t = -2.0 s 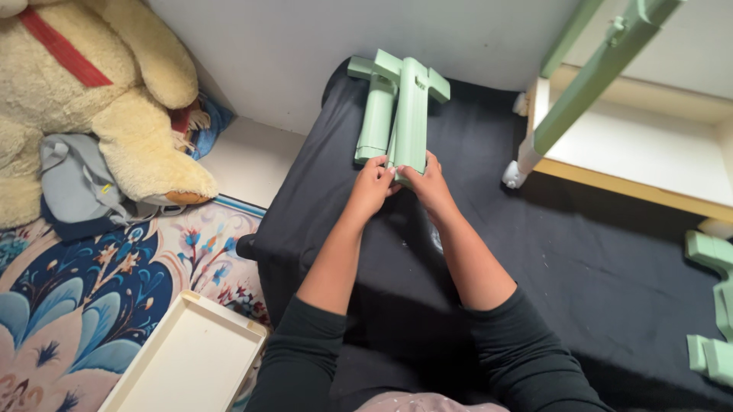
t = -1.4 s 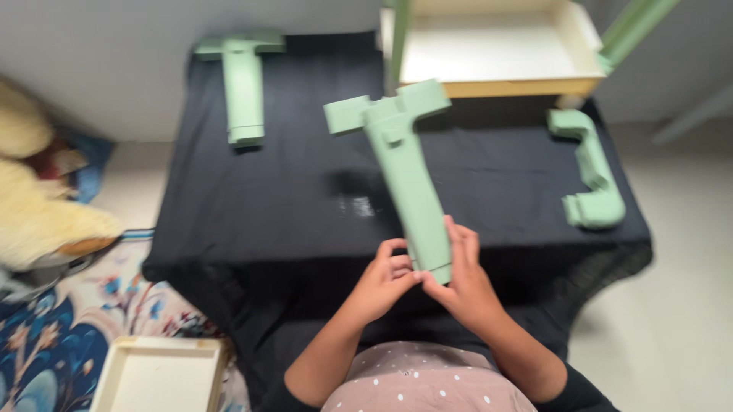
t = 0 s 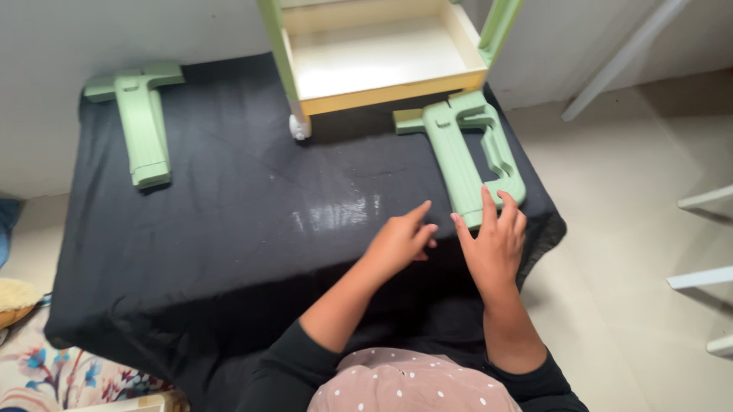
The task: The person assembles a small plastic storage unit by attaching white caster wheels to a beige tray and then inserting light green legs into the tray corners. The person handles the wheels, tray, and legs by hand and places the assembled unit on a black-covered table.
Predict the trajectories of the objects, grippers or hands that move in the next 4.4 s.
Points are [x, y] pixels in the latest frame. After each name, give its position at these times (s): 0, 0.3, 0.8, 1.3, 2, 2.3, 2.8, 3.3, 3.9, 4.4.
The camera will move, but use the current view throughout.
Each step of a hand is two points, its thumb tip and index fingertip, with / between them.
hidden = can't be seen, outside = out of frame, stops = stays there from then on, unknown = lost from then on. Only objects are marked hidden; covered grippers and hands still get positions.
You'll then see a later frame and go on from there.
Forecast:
light green plastic leg: [142, 128] [142, 128] [142, 128] [153, 122] [159, 159] [244, 211] [410, 193] [428, 172] [442, 164] [445, 164]
light green plastic leg: [161, 140] hidden hidden hidden [182, 150] hidden hidden hidden [422, 157] [423, 156]
left hand: [433, 228]/[431, 201] [252, 165]/[250, 151] [163, 167]/[136, 160] [187, 165]/[158, 164] [178, 211]/[182, 197] [279, 289]/[259, 250] [421, 258]/[415, 226] [439, 216]/[435, 198] [441, 219]/[414, 185] [443, 239]/[433, 194]
right hand: [454, 217]/[481, 188] [329, 220]/[335, 179] [184, 167]/[194, 143] [190, 164]/[199, 151] [197, 175]/[206, 158] [274, 250]/[278, 208] [420, 240]/[431, 208] [441, 245]/[442, 213] [453, 238]/[457, 207] [461, 237]/[466, 206]

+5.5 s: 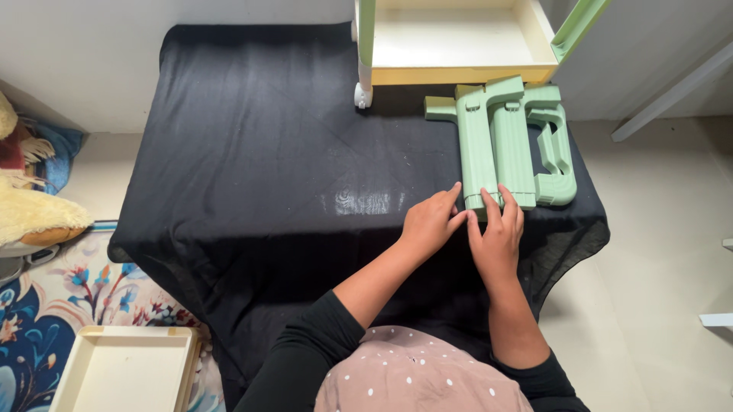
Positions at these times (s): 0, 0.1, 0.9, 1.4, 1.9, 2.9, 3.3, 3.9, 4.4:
light green plastic leg: [476, 153] [475, 153] [456, 153] stops
beige plastic tray: [128, 373] [128, 373] [128, 373] outside outside [262, 200] [276, 193] [273, 189] [266, 186]
left hand: [468, 215]/[459, 184] [467, 218]/[458, 181] [126, 404]/[106, 398] outside outside [181, 292]/[142, 271] [187, 266]/[151, 249] [172, 260]/[169, 230] [244, 283]/[218, 289]
right hand: [471, 215]/[483, 191] [468, 218]/[485, 192] [188, 318]/[155, 302] [174, 355]/[138, 343] [199, 327]/[169, 330] [391, 193]/[394, 165] [389, 196]/[392, 170] [391, 175]/[383, 154] [354, 156]/[372, 131]

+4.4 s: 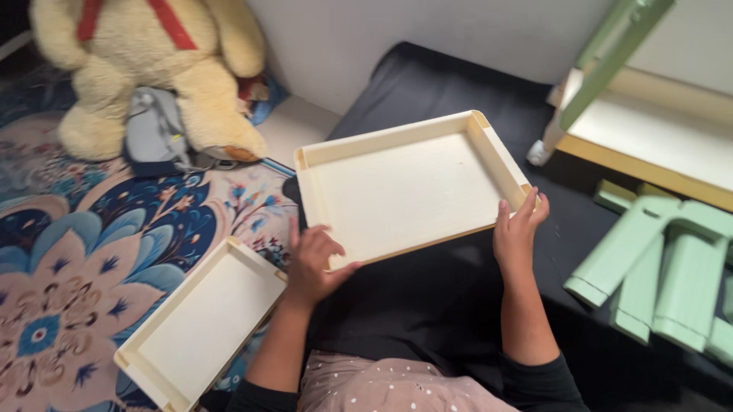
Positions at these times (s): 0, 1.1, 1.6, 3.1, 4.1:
light green plastic leg: [624, 250] [624, 250] [624, 250] [624, 251] [573, 194]
beige plastic tray: [410, 189] [432, 186] [469, 148] [483, 147] [483, 147]
left hand: [360, 261]/[338, 253] [410, 277]/[403, 248] [424, 218]/[421, 203] [597, 289]/[592, 254] [521, 258]/[530, 212]
right hand: [506, 203]/[536, 189] [476, 279]/[486, 251] [500, 235]/[513, 218] [602, 298]/[643, 278] [542, 262]/[570, 234]

